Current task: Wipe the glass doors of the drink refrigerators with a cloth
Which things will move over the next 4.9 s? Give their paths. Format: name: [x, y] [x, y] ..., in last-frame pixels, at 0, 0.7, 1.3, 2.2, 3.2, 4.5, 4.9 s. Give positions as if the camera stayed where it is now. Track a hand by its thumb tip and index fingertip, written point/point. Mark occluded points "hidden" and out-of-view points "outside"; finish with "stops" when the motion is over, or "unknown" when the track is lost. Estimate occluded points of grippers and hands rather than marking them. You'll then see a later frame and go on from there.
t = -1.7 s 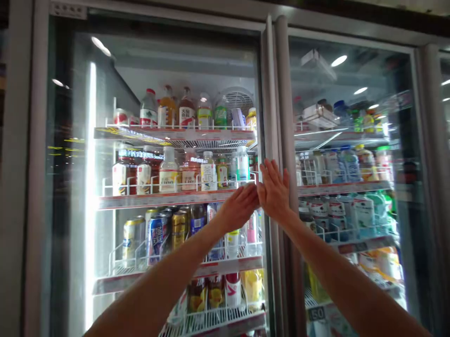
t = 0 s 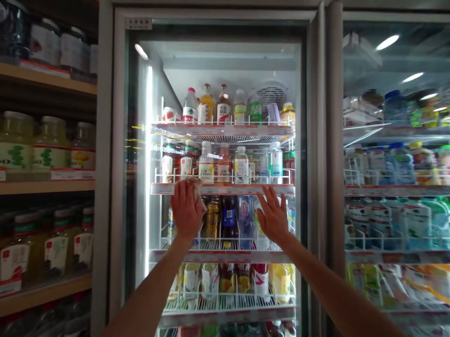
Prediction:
beige wiping cloth: [194, 192] [192, 158] [156, 138] [233, 140] [260, 137] [247, 176] [249, 181]
left hand: [205, 204]/[200, 186] [192, 170]/[190, 155] [174, 141]/[163, 130] [239, 153]/[237, 137] [207, 182]/[196, 163] [207, 200]/[196, 181] [206, 201]/[196, 183]
right hand: [258, 209]/[255, 192] [257, 181]/[257, 163] [260, 160]/[261, 145] [281, 158]/[282, 141] [256, 148]/[256, 133] [250, 187]/[248, 171] [252, 193]/[251, 175]

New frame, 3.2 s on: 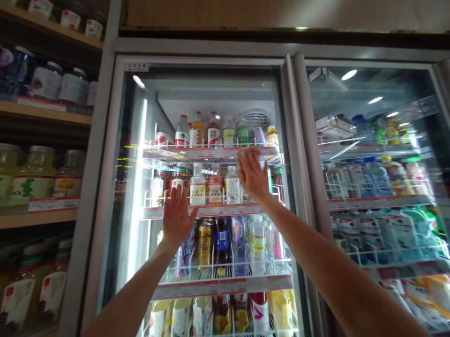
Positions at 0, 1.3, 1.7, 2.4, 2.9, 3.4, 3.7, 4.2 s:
beige wiping cloth: [247, 159] [238, 197] [240, 202] [256, 201] [246, 220] [285, 239] [244, 260] [276, 258]
left hand: [198, 206]/[187, 186] [198, 224]/[187, 206] [197, 225]/[187, 207] [191, 235]/[182, 217] [212, 254]/[204, 234] [213, 265]/[204, 245] [211, 273]/[203, 252] [209, 287]/[202, 264]
right hand: [244, 170]/[243, 156] [241, 208]/[238, 192] [243, 214]/[241, 196] [248, 214]/[248, 196] [250, 233]/[247, 214] [269, 252]/[272, 235] [250, 271]/[245, 253] [269, 279]/[266, 260]

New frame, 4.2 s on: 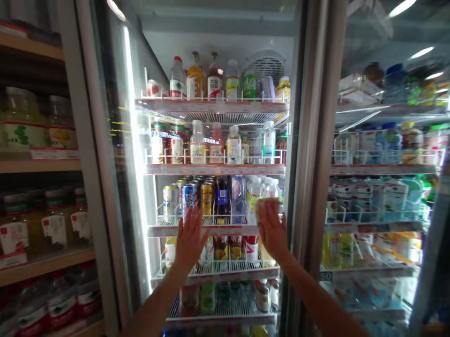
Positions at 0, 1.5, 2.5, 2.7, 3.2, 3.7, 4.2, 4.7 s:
beige wiping cloth: [268, 210] [200, 179] [136, 195] [157, 157] [190, 173] [239, 148] [261, 146] [234, 131]
left hand: [208, 228]/[201, 210] [157, 221]/[141, 205] [111, 222]/[97, 203] [118, 214]/[104, 195] [159, 182]/[148, 163] [191, 170]/[183, 150] [196, 168]/[186, 147] [170, 150]/[154, 129]
right hand: [259, 225]/[259, 210] [195, 199]/[187, 182] [142, 201]/[120, 190] [154, 183]/[141, 167] [192, 178]/[181, 162] [229, 166]/[227, 149] [253, 159]/[255, 140] [237, 140]/[234, 123]

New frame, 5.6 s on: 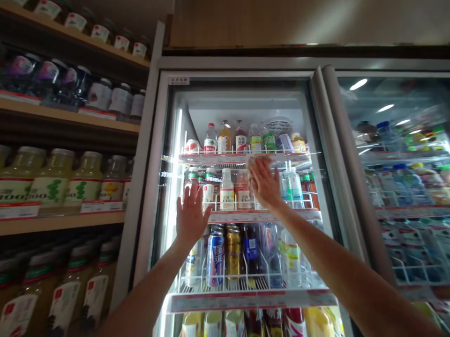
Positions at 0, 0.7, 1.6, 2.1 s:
beige wiping cloth: [259, 169] [222, 180] [252, 188] [273, 185]
left hand: [211, 205]/[201, 187] [206, 214]/[192, 196] stops
right hand: [250, 179]/[247, 164] [226, 191]/[218, 176] [257, 197]/[250, 183] [272, 194]/[267, 180]

